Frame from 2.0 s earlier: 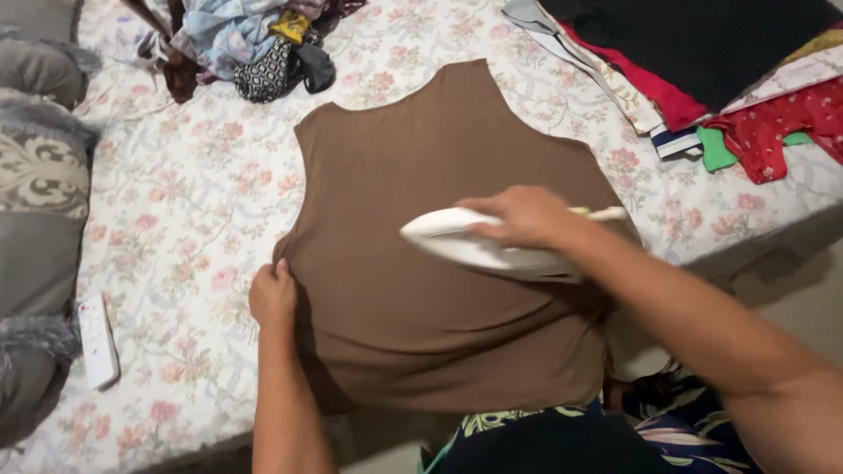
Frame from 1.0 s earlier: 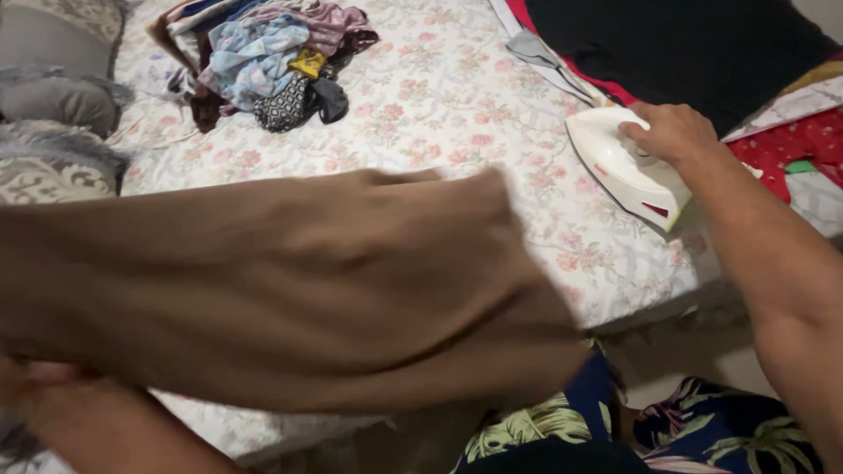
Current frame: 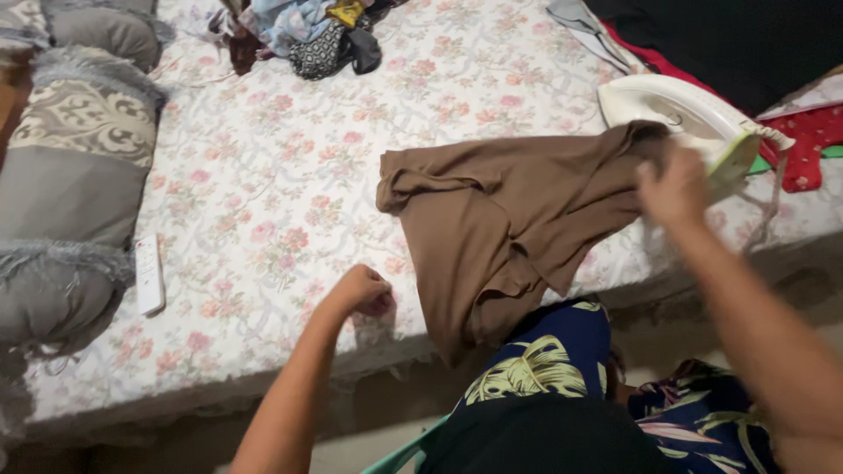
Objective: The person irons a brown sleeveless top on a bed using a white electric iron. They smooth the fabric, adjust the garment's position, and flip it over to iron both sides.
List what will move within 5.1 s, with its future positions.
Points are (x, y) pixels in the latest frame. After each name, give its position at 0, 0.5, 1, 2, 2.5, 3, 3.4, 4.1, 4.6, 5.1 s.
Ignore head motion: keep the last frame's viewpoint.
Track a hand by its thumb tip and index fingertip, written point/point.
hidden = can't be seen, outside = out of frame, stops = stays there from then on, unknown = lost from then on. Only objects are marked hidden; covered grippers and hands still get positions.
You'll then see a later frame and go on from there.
brown sleeveless top: (507, 217) (512, 217) (532, 236) (561, 270) (557, 271) (552, 253) outside (454, 188) stops
white electric iron: (685, 121) (685, 121) (685, 121) (685, 121) (685, 121) (685, 121) (685, 121) (685, 121) (685, 121) (660, 124)
left hand: (392, 280)/(390, 290) (441, 238)/(423, 229) (448, 226)/(449, 225) (413, 347)/(409, 337) (392, 349)/(394, 358) (328, 240)/(337, 245) (153, 26)/(159, 42) (302, 276)/(294, 291) (293, 285)/(280, 295) (300, 232)/(293, 238)
right hand: (638, 165)/(655, 151) (574, 248)/(573, 238) (667, 269)/(633, 278) (813, 267)/(761, 265) (756, 304)/(743, 291) (681, 175)/(678, 163) (633, 75)/(648, 53) (645, 233)/(654, 231) (675, 231)/(685, 218) (679, 107)/(693, 78)

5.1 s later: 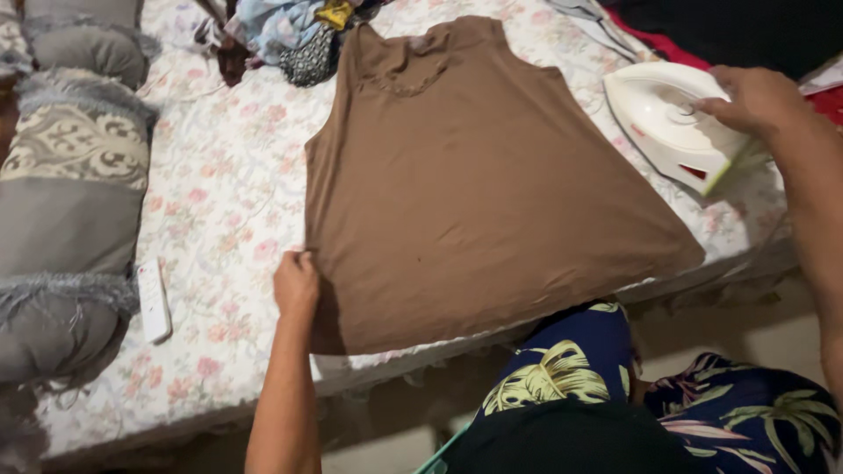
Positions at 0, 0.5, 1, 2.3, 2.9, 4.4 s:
brown sleeveless top: (461, 191) (455, 188) (463, 193) (467, 179) (468, 179) (513, 164)
white electric iron: (678, 122) (608, 235) (570, 123) (388, 197) (382, 205) (337, 191)
left hand: (305, 251)/(298, 256) (295, 255)/(291, 262) (307, 250)/(301, 267) (293, 159)/(293, 164) (299, 240)/(293, 248) (327, 160)/(294, 142)
right hand: (700, 105)/(714, 72) (655, 215)/(637, 190) (582, 107)/(583, 84) (390, 178)/(382, 141) (567, 184)/(571, 155) (636, 189)/(635, 162)

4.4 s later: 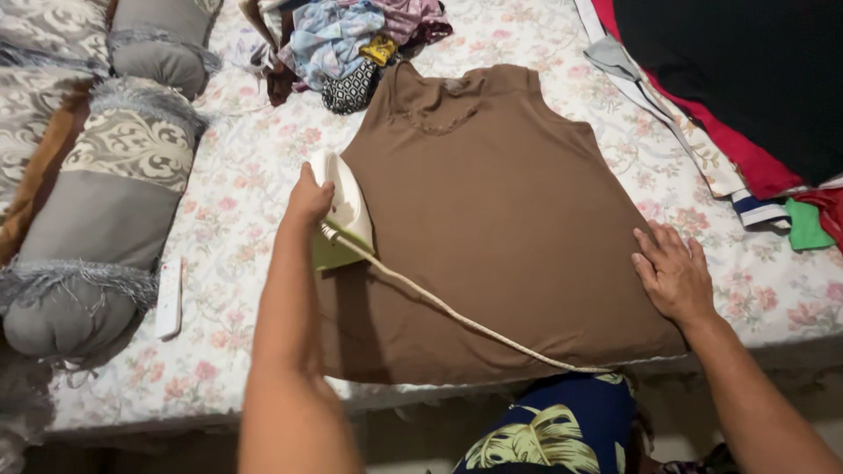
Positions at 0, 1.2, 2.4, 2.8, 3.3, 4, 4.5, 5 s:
brown sleeveless top: (487, 230) (487, 230) (487, 230) (487, 230) (479, 234) (487, 227) (451, 230) (451, 230)
white electric iron: (339, 213) (352, 210) (416, 192) (462, 308) (508, 182) (518, 162) (597, 269) (593, 182)
left hand: (329, 185)/(302, 164) (343, 185)/(327, 164) (412, 159)/(396, 139) (461, 293)/(442, 246) (519, 153)/(501, 117) (527, 125)/(508, 97) (629, 252)/(601, 202) (623, 154)/(579, 125)
right hand: (635, 260)/(638, 231) (635, 257)/(638, 228) (635, 250)/(641, 224) (639, 246)/(660, 229) (646, 239)/(665, 240) (591, 118)/(604, 114) (651, 207)/(657, 190) (715, 386)/(714, 368)

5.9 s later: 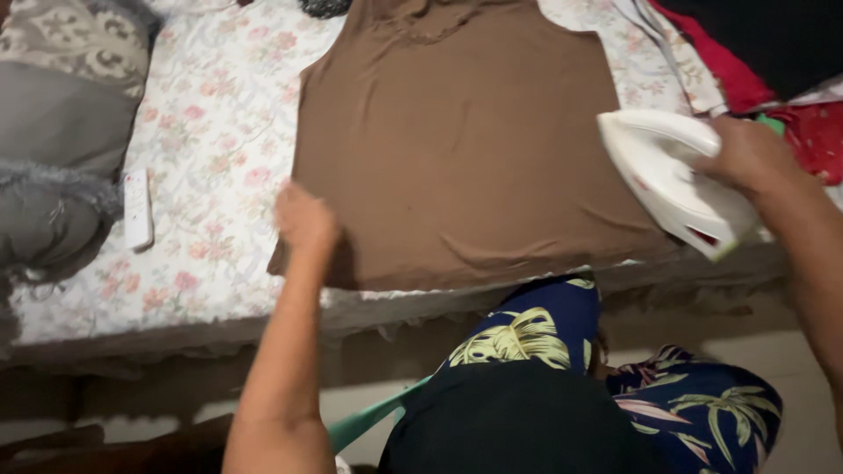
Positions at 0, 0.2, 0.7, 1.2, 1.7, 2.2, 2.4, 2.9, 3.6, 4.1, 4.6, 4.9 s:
brown sleeveless top: (454, 145) (462, 141) (434, 143) (447, 143) (413, 141) (402, 124) (396, 120) (385, 132) (415, 129) (426, 124) (389, 132) (414, 130)
white electric iron: (678, 178) (676, 199) (421, 236) (365, 244) (607, 203) (389, 193) (362, 192) (499, 102) (476, 207) (708, 210) (454, 237) (328, 231)
left hand: (327, 197)/(293, 181) (307, 207)/(286, 214) (257, 216)/(254, 226) (250, 209)/(251, 213) (304, 153)/(298, 165) (286, 139)/(289, 147) (284, 140)/(287, 147) (285, 141)/(288, 150) (290, 141)/(292, 148) (290, 192)/(278, 198) (253, 197)/(256, 202) (264, 207)/(265, 210)
right hand: (690, 166)/(702, 135) (693, 190)/(700, 152) (428, 226)/(397, 187) (378, 232)/(342, 210) (622, 205)/(619, 154) (412, 193)/(379, 157) (380, 178)/(348, 158) (497, 93)/(494, 53) (493, 191)/(480, 167) (729, 213)/(733, 159) (474, 242)/(444, 211) (307, 241)/(299, 212)

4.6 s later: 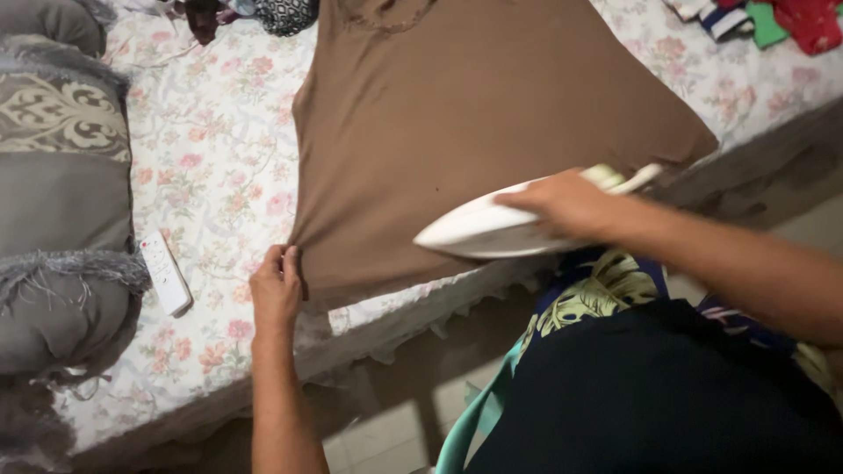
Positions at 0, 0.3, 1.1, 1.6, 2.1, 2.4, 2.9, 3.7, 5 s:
brown sleeveless top: (461, 125) (472, 119) (449, 131) (423, 118) (421, 154) (422, 126) (427, 145) (402, 132) (417, 136)
white electric iron: (514, 221) (391, 255) (672, 100) (401, 191) (344, 151) (381, 200) (645, 83) (694, 153) (646, 170)
left hand: (293, 249)/(296, 254) (302, 257)/(301, 260) (315, 251)/(310, 268) (313, 270)/(319, 274) (310, 274)/(320, 276) (314, 272)/(322, 274) (322, 260)/(324, 271) (269, 208)/(257, 223) (431, 247)/(423, 211)
right hand: (536, 220)/(495, 198) (375, 273)/(355, 247) (658, 65)/(666, 37) (383, 179)/(371, 159) (325, 136)/(315, 114) (370, 190)/(354, 171) (634, 50)/(642, 19) (710, 129)/(698, 99) (642, 153)/(640, 125)

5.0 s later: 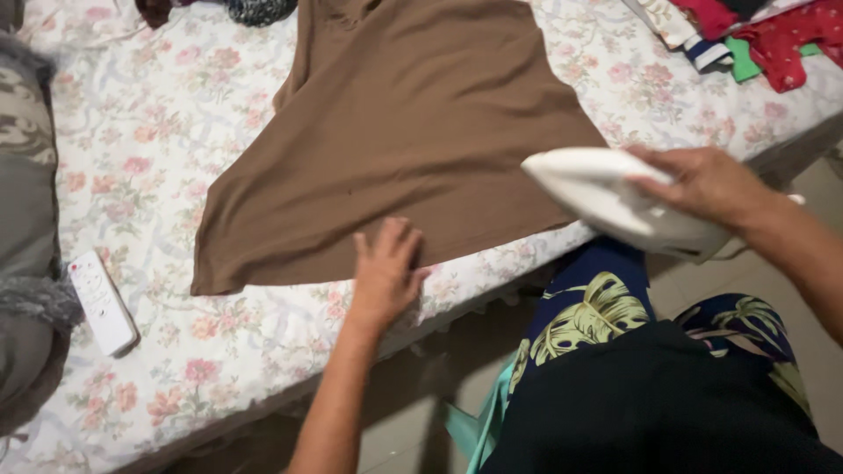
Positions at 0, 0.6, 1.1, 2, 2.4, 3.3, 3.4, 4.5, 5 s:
brown sleeveless top: (408, 151) (417, 157) (404, 143) (477, 197) (458, 191) (456, 194) (459, 202) (470, 180) (463, 193)
white electric iron: (632, 200) (635, 105) (646, 90) (646, 90) (629, 87) (431, 211) (403, 194) (351, 199) (409, 203)
left hand: (414, 268)/(408, 230) (318, 266)/(326, 218) (236, 283)/(242, 236) (314, 361)/(311, 342) (286, 227)/(284, 244) (270, 200)/(274, 206) stops
right hand: (629, 183)/(622, 155) (622, 73)/(632, 47) (563, 148)/(577, 138) (695, 191)/(701, 178) (636, 55)/(654, 42) (425, 201)/(396, 176) (397, 176)/(373, 149) (321, 170)/(320, 146) (398, 183)/(373, 146)

